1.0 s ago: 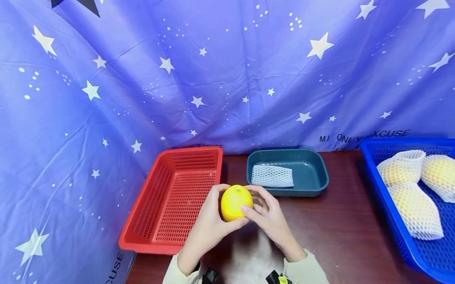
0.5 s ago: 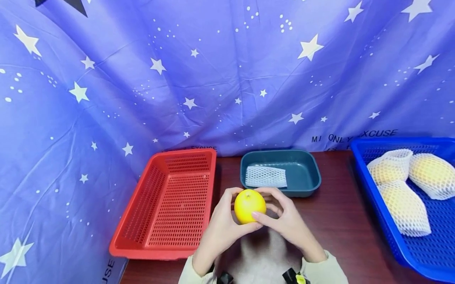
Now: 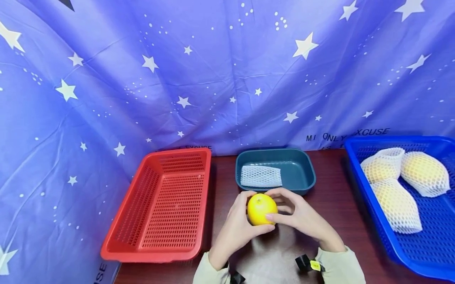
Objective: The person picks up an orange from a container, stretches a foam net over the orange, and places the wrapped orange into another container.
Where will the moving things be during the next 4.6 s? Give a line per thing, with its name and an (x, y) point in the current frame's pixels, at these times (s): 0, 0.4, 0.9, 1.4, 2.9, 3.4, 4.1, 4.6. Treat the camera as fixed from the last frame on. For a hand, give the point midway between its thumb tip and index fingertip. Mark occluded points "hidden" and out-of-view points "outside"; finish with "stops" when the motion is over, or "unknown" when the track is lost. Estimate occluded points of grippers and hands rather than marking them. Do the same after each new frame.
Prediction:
orange: (262, 210) (266, 214) (267, 217) (267, 217) (266, 217) (267, 217) (267, 221) (267, 224)
white foam net sleeve: (261, 176) (261, 176) (261, 176) (261, 176) (258, 177) (262, 169) (274, 170) (276, 172)
left hand: (272, 210) (275, 215) (278, 218) (278, 219) (276, 219) (276, 218) (277, 222) (279, 225)
right hand: (272, 206) (277, 209) (277, 213) (278, 213) (280, 174) (285, 171) (300, 171) (303, 172)

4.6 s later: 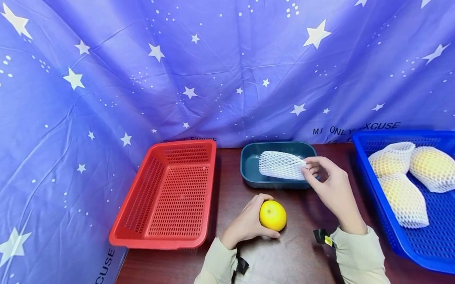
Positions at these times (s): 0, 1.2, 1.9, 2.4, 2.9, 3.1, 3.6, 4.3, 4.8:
white foam net sleeve: (282, 166) (272, 183) (276, 184) (283, 202) (283, 209) (279, 202) (272, 205) stops
left hand: (283, 217) (271, 190) (269, 191) (273, 200) (272, 197) (268, 197) (265, 203) (263, 206) (263, 211)
right hand: (310, 165) (294, 180) (288, 180) (277, 185) (275, 189) (277, 193) (282, 194) (286, 196) (285, 198)

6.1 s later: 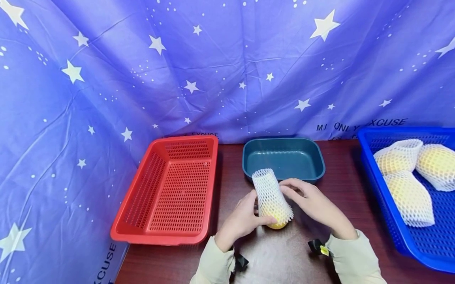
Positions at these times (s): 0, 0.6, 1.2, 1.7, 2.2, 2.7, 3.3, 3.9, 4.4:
orange: (275, 213) (274, 212) (275, 212) (276, 211) (277, 210) (277, 209) (279, 193) (280, 190) (290, 188)
white foam net sleeve: (272, 199) (274, 202) (274, 206) (276, 207) (277, 208) (277, 207) (279, 193) (280, 190) (290, 188)
left hand: (277, 208) (279, 213) (278, 216) (279, 217) (280, 213) (281, 210) (280, 194) (280, 191) (291, 188)
right hand: (284, 190) (283, 206) (284, 211) (287, 211) (284, 209) (286, 207) (290, 193) (287, 189) (296, 185)

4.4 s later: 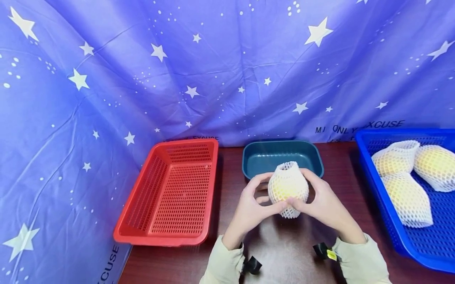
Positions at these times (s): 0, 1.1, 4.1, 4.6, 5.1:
orange: (288, 189) (351, 199) hidden outside outside
white foam net sleeve: (288, 189) (351, 199) hidden outside outside
left hand: (289, 189) (345, 196) (397, 220) stops
right hand: (294, 186) (361, 192) unknown

